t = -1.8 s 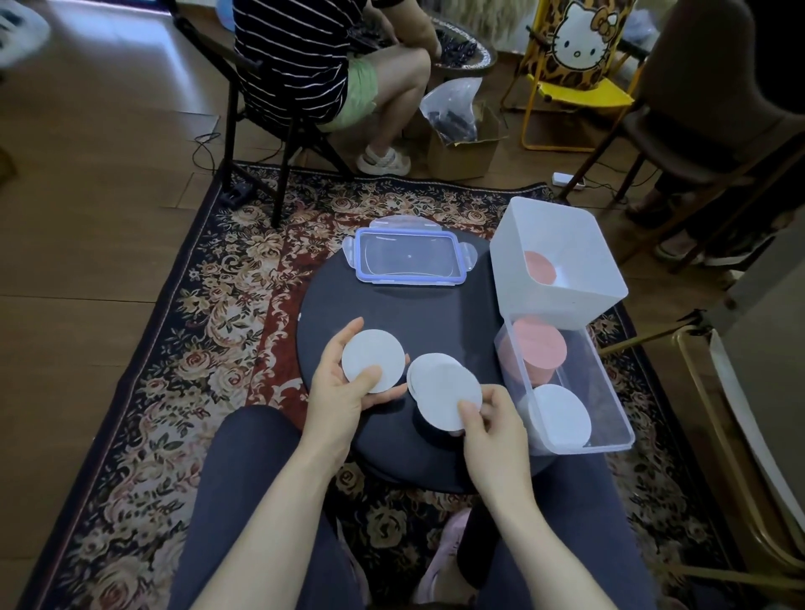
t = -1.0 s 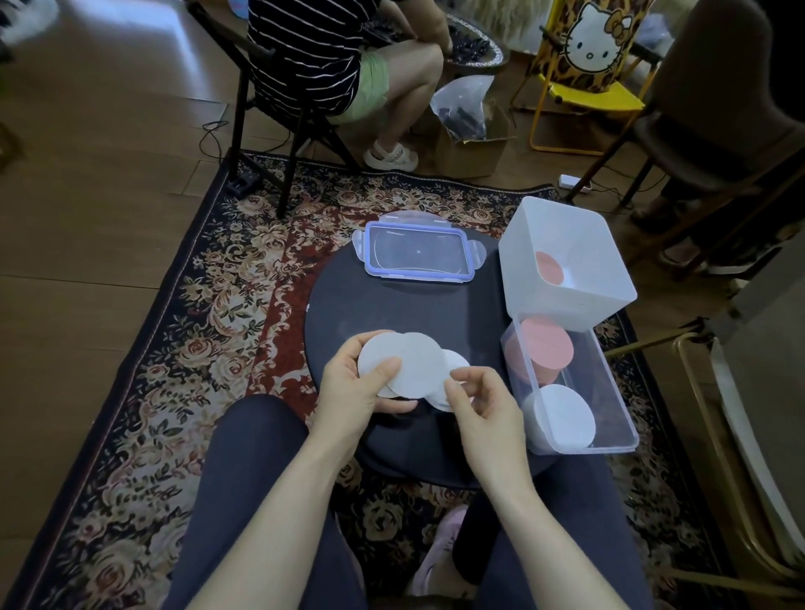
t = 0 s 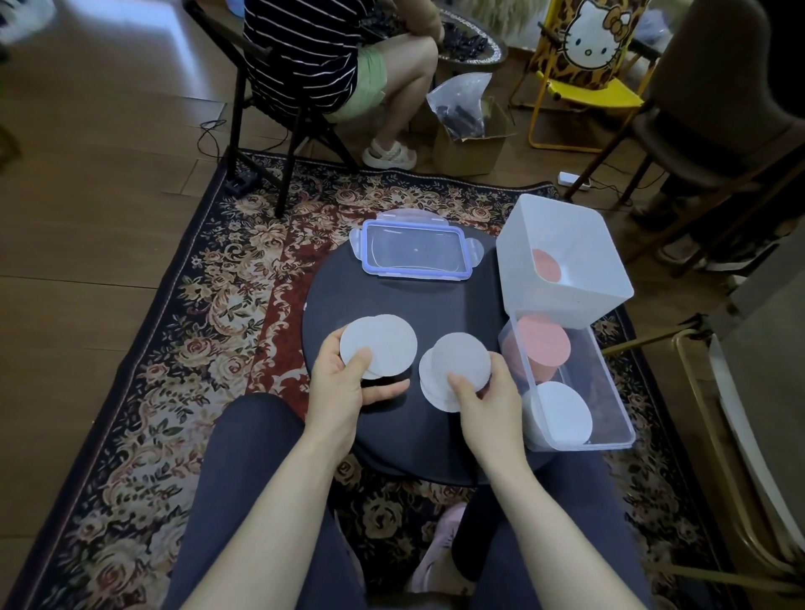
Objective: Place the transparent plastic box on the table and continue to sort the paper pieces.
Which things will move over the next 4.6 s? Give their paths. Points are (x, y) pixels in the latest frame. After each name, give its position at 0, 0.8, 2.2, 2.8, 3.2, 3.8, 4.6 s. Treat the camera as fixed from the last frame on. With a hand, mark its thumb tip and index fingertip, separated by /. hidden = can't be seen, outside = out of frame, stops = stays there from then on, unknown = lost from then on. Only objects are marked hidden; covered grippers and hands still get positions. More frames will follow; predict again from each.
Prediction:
stack of white paper discs: (371, 347) (381, 354) (423, 384) (438, 416) (447, 416) (614, 410) (558, 409)
white paper disc: (460, 363) (409, 360) hidden hidden hidden hidden hidden
left hand: (367, 351)/(369, 327) (391, 357)/(379, 327) (425, 386)/(412, 352) (435, 424)/(439, 408) (428, 424)/(438, 416) (546, 462)/(550, 413) (528, 474)/(558, 438)
right hand: (454, 373)/(463, 364) (424, 370)/(431, 389) (439, 386)/(438, 377) (446, 424)/(451, 415) (457, 429)/(450, 420) (636, 421)/(646, 406) (582, 408)/(588, 372)

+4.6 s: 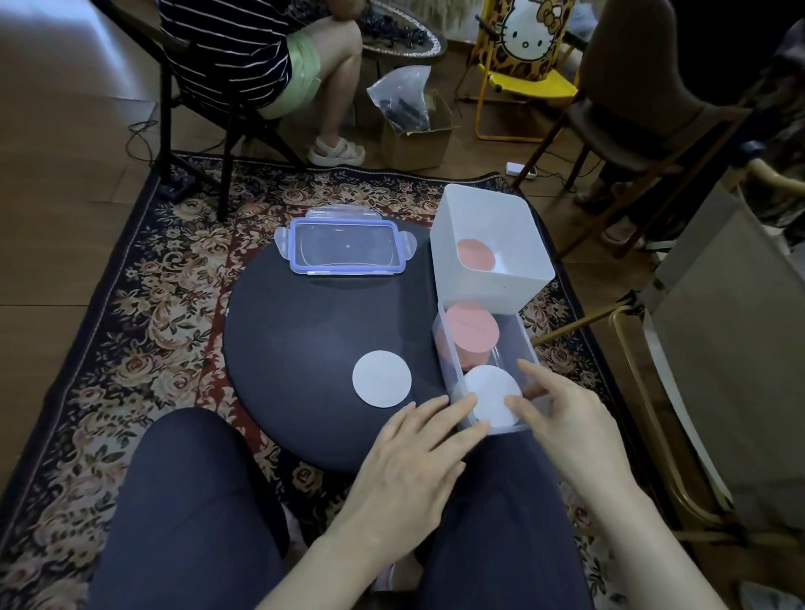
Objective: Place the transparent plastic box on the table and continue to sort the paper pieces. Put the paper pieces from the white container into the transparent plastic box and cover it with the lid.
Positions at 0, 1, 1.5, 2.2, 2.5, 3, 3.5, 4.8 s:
white paper disc: (381, 379) (369, 385) (386, 393) (494, 388) (502, 392) hidden hidden hidden
transparent plastic box: (488, 367) (488, 367) (488, 367) (488, 367) (488, 367) (472, 369) (334, 318) (324, 289)
white plastic container: (489, 248) (489, 248) (489, 248) (489, 248) (489, 248) (489, 248) (489, 248) (497, 304)
left hand: (456, 462)/(484, 423) (363, 407)/(337, 371) (363, 384)/(362, 376) (422, 391)/(432, 363) (435, 373)/(444, 349) (454, 407)/(448, 381) (318, 354)/(339, 339) (442, 367)/(437, 319)
right hand: (508, 391)/(515, 355) (362, 392)/(390, 360) (412, 387)/(412, 384) (525, 398)/(518, 377) (533, 400)/(522, 374) (464, 446)/(472, 436) (405, 361)/(402, 363) (490, 383)/(480, 380)

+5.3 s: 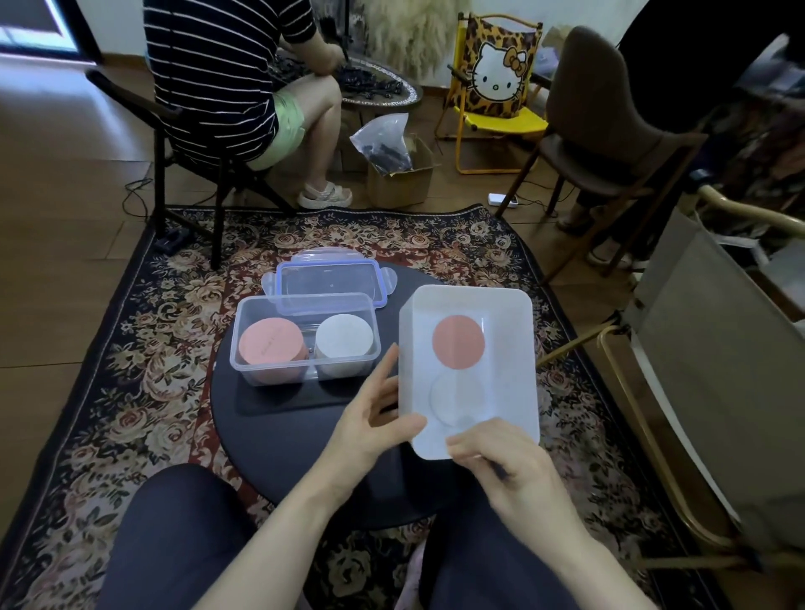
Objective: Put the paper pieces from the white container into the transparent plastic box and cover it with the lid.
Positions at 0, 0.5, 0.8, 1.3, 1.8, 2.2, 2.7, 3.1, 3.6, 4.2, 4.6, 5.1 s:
transparent plastic box: (307, 338) (307, 338) (307, 338) (307, 338) (307, 338) (307, 338) (307, 338) (318, 351) (336, 394) stops
white plastic container: (468, 370) (458, 370) (463, 374) (462, 372) (464, 374) (472, 363) (464, 315) stops
pink paper disc: (458, 341) (448, 340) (448, 347) (449, 409) (447, 390) (492, 428) (475, 350) (492, 312) (397, 384) (345, 416) (298, 392) (288, 378)
white paper disc: (458, 397) (458, 397) (458, 397) hidden hidden hidden hidden hidden (375, 425) (368, 458) (387, 388) (377, 395)
left hand: (427, 424)/(402, 348) (420, 429)/(398, 354) (422, 431)/(400, 358) (423, 430)/(400, 356) (424, 434)/(401, 359) (438, 415)/(413, 352) (304, 368)/(302, 347) (295, 392)/(291, 389) (326, 439)/(320, 433) (318, 411)/(320, 383) (270, 378)/(272, 357) (284, 401)/(282, 394)
right hand: (463, 451)/(454, 453) (438, 370)/(446, 323) (441, 363)/(458, 318) (466, 404)/(457, 373) (461, 402)/(459, 377) (486, 434)/(493, 434) (472, 360)/(483, 363) (493, 323)/(492, 324) (406, 393)/(406, 404) (393, 416)/(387, 418) (416, 377)/(411, 357) (407, 386)/(409, 367)

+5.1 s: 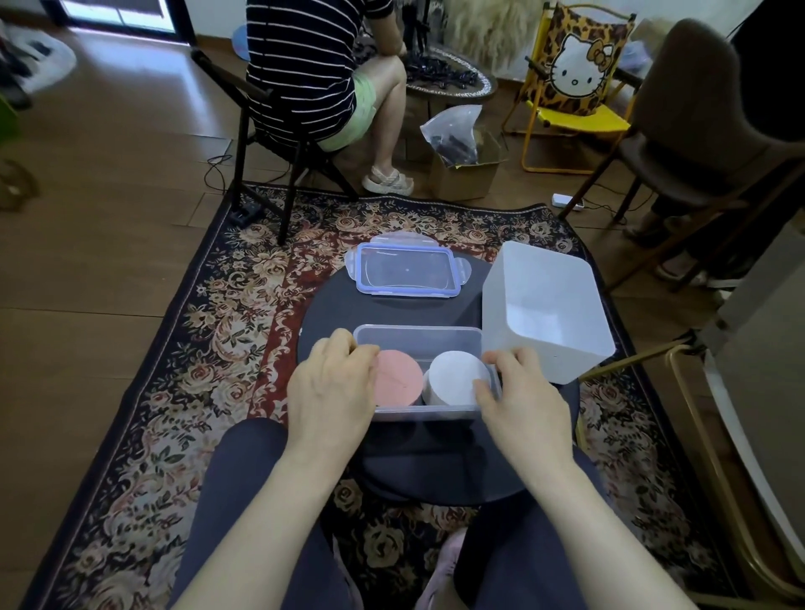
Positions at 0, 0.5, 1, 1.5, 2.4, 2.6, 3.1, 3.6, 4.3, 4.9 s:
transparent plastic box: (421, 374) (421, 374) (421, 374) (421, 374) (404, 345) (404, 344) (399, 354) stops
white paper disc: (458, 379) hidden hidden hidden (433, 352) stops
clear lid with blue rim: (406, 269) (406, 269) (406, 269) (406, 269) (406, 269) (406, 269) (406, 268) (363, 272) (392, 279) (411, 330)
left hand: (366, 372)/(366, 365) (415, 360)/(403, 371) (409, 355)/(395, 377) (418, 356)/(419, 352) (376, 376)/(372, 375) (358, 343)/(359, 332) (356, 296)/(376, 271) (332, 291)/(326, 295) (308, 231)/(324, 224) (339, 314)/(331, 303)
right hand: (484, 374)/(486, 357) (439, 354)/(432, 351) (427, 358)/(439, 374) (427, 360)/(432, 346) (448, 375)/(444, 375) (448, 375)/(446, 376) (436, 382)/(440, 357) (436, 388)/(436, 347) (477, 334)/(474, 308) (462, 337)/(463, 341)

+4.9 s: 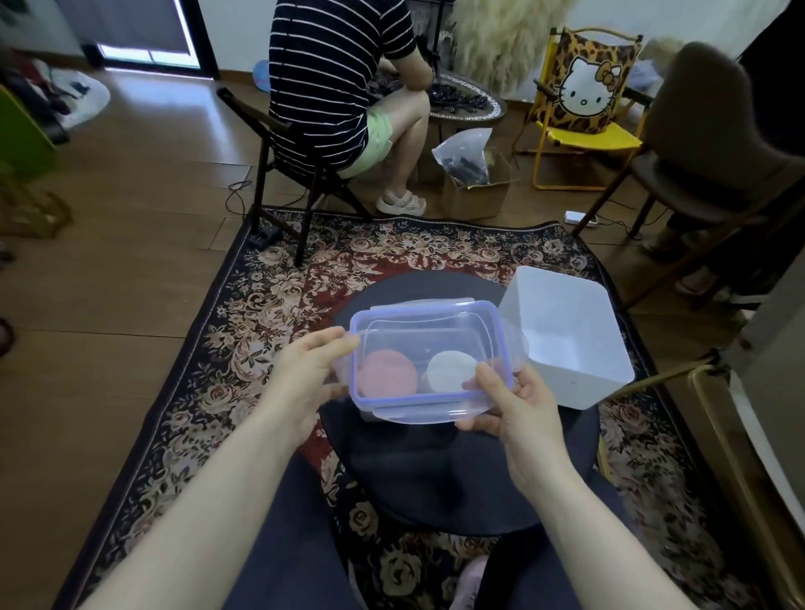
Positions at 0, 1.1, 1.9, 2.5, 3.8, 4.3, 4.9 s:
clear lid with blue rim: (429, 356) (414, 366) (417, 379) (417, 384) stops
left hand: (359, 341)/(350, 330) (355, 363)/(342, 340) (356, 373)/(351, 349) (362, 357)/(365, 348) (362, 378)/(370, 368) (360, 376)/(366, 366) (402, 442)/(394, 374)
right hand: (480, 364)/(480, 368) (489, 380)/(490, 386) (492, 397)/(502, 383) (488, 388)/(496, 376) (486, 401)/(482, 386) (485, 399)/(474, 384) (436, 364)/(434, 334)

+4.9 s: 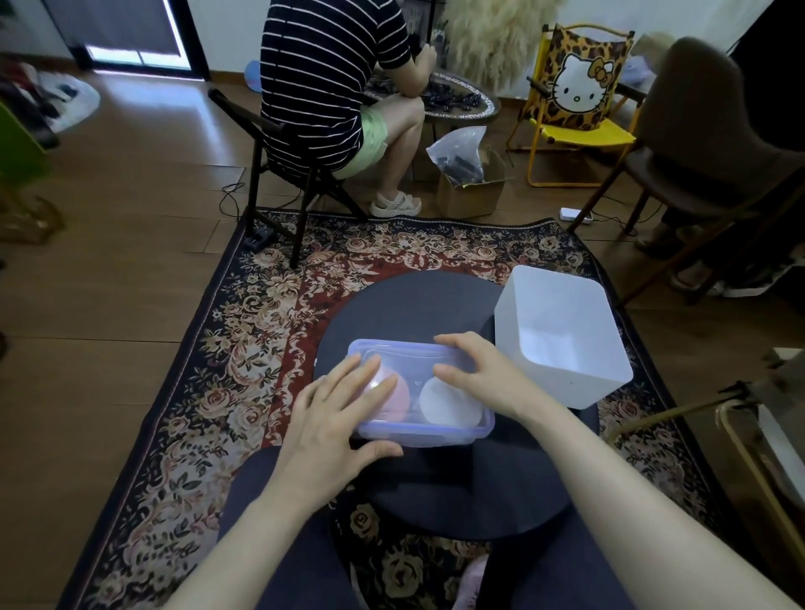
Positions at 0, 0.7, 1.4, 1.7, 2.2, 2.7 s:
transparent plastic box: (418, 397) (418, 397) (418, 397) (415, 390) (414, 344) (417, 330)
clear lid with blue rim: (419, 390) (418, 390) (418, 389) (415, 383) (414, 336) (417, 323)
left hand: (401, 446)/(392, 377) (411, 441)/(393, 382) (410, 433)/(390, 380) (406, 421)/(386, 376) (408, 382)/(389, 334) (403, 378)/(394, 327)
right hand: (434, 366)/(431, 336) (430, 350)/(417, 344) (442, 439)/(450, 396) (461, 428)/(448, 395) (471, 392)/(447, 359) (460, 354)/(447, 331)

